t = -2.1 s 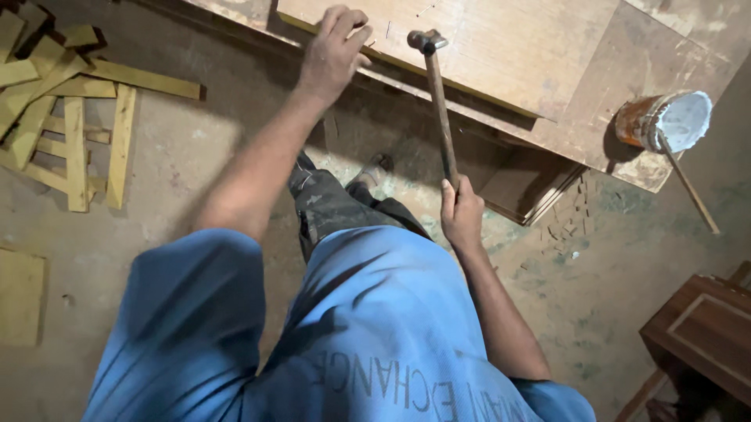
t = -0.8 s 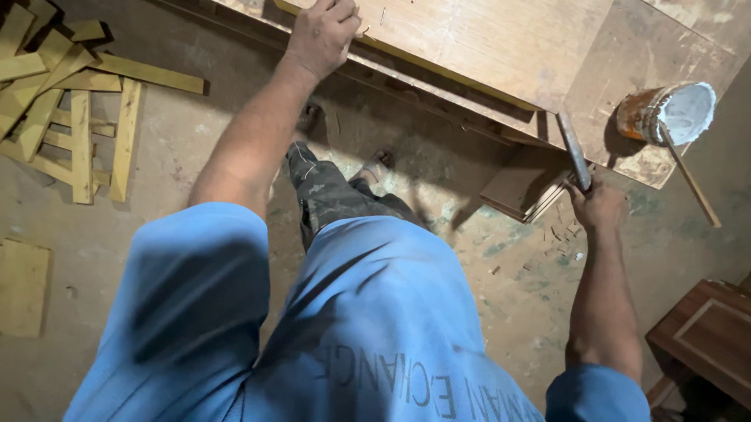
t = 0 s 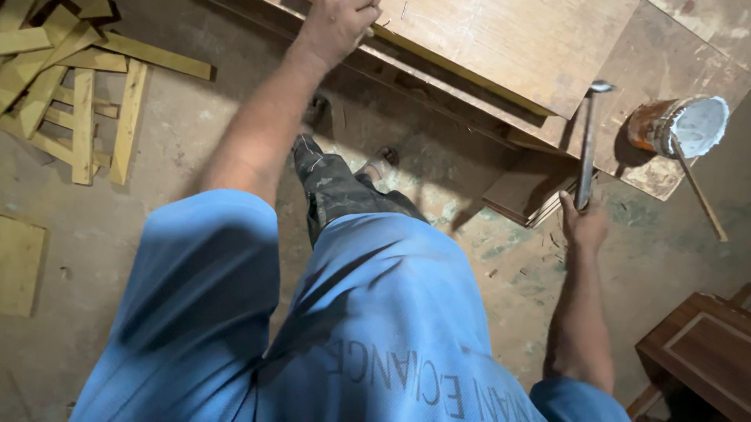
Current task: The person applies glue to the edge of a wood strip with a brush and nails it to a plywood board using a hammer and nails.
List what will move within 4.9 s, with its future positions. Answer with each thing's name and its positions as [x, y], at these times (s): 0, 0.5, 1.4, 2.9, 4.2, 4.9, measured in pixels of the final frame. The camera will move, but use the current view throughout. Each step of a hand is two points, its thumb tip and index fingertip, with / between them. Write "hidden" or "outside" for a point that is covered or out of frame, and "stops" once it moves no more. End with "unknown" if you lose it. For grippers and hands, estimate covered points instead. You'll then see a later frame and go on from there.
wooden-handled hammer: [588, 147] [459, 120] [438, 99] [465, 129] [477, 134] [462, 129]
small metal nail: [404, 9] [404, 9] hidden hidden [433, 58] [435, 59]
left hand: [372, 23]/[375, 18] [367, 20]/[374, 18] [367, 20]/[372, 18] [408, 22]/[421, 17] [431, 55]/[443, 57] [441, 51]/[446, 55]
right hand: [563, 195]/[581, 202] [458, 181]/[462, 180] [444, 166]/[445, 163] [460, 184]/[457, 195] [468, 199]/[467, 201] [462, 195]/[467, 194]

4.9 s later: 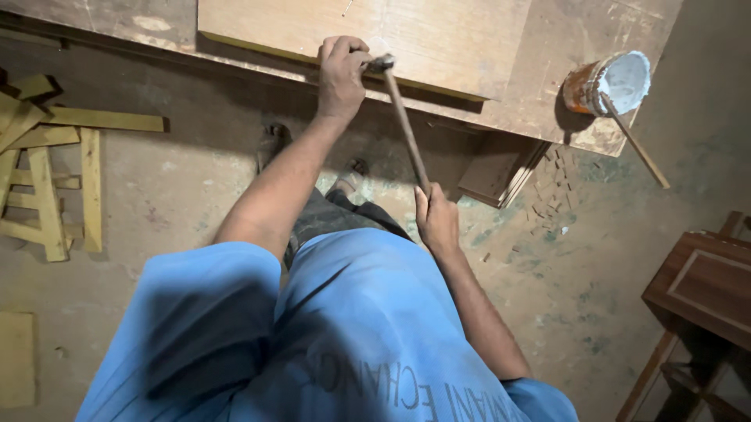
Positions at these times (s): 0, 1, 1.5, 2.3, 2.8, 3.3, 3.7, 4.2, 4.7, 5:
wooden-handled hammer: [405, 127] [417, 167] [427, 184] [423, 125] [442, 161] [437, 127] [416, 92] [426, 101] [583, 171] [513, 137]
left hand: [364, 58]/[369, 60] [354, 67]/[361, 63] [449, 102]/[449, 90] [448, 66]/[445, 66] [450, 67]/[447, 68] [446, 70]/[451, 73] [448, 68]/[451, 69] [446, 67]/[451, 65] [445, 74]/[445, 72] [443, 76]/[446, 73]
right hand: [421, 190]/[426, 187] [430, 217]/[436, 218] [448, 238]/[454, 235] [455, 152]/[466, 139] [472, 203]/[476, 201] [463, 191]/[464, 197] [446, 161]/[449, 169] [446, 170]/[449, 179] [452, 168]/[449, 178] [452, 182]/[449, 178]

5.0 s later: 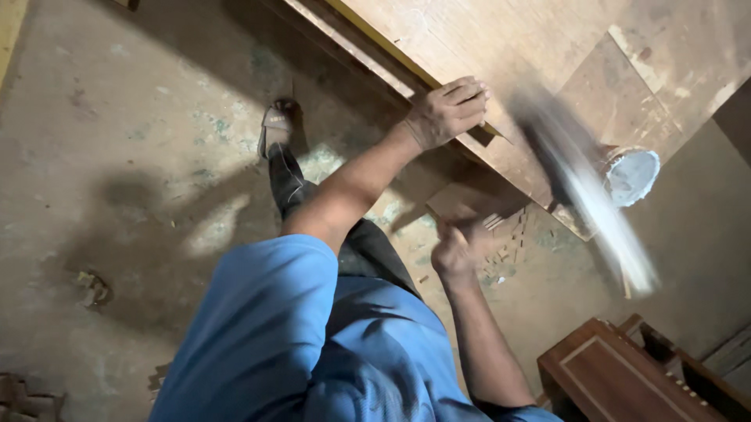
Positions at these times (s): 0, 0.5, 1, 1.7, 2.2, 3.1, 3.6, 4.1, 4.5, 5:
wooden-handled hammer: [522, 205] [473, 159] [437, 121] [471, 224] [482, 244] [483, 216] [495, 211] [494, 215] [476, 236] [475, 215]
small metal nail: hidden hidden outside [445, 44] [503, 146] stops
left hand: [477, 112]/[482, 112] [474, 122]/[479, 118] [452, 119]/[473, 112] [453, 48]/[456, 47] [510, 150]/[517, 151] [510, 148]/[518, 151] [514, 147]/[521, 150] [504, 152]/[524, 144] [491, 147]/[514, 138] [497, 145]/[513, 137]
right hand: [448, 222]/[444, 215] [442, 207]/[446, 201] [434, 191]/[439, 197] [440, 270]/[428, 269] [444, 280]/[426, 281] [451, 260]/[446, 260] [452, 254]/[446, 253] [452, 255]/[441, 251] [464, 250]/[455, 246] [469, 222]/[457, 218]

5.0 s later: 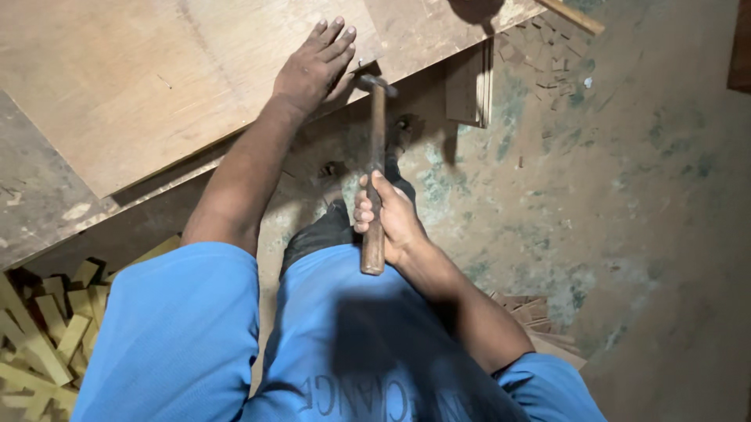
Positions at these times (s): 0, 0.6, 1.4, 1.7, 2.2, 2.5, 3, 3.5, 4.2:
wooden-handled hammer: [377, 164] [452, 104] [433, 121] [412, 117] [411, 129] [407, 117] [417, 157] [414, 159] [388, 147]
small metal nail: [165, 82] [165, 82] [165, 82] [165, 82] [165, 82] [165, 82] [177, 65] [306, 94] [306, 87]
left hand: [349, 74]/[350, 49] [348, 74]/[351, 47] [348, 68]/[352, 43] [346, 73]/[350, 48] [341, 82]/[351, 36] [343, 87]/[346, 38] [167, 82]/[159, 80] [293, 98]/[296, 93] [299, 92]/[302, 91]
right hand: [378, 176]/[365, 185] [431, 189]/[429, 188] [423, 193]/[428, 191] [417, 185]/[426, 183] [414, 195]/[420, 193] [412, 180]/[421, 183] [419, 216]/[422, 218] [417, 218]/[419, 222] [405, 215]/[408, 212]

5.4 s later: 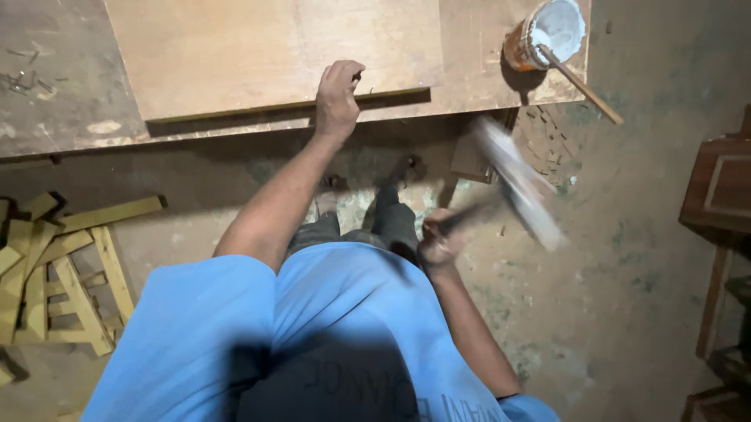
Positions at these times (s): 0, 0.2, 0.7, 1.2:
wooden-handled hammer: [481, 209] [411, 148] [482, 235] [452, 147]
left hand: [350, 82]/[359, 71] [347, 79]/[357, 68] [350, 75]/[356, 59] [361, 98]/[363, 80]
right hand: [429, 215]/[428, 211] [419, 211]/[423, 208] [421, 210]/[422, 207] [443, 190]/[434, 197]

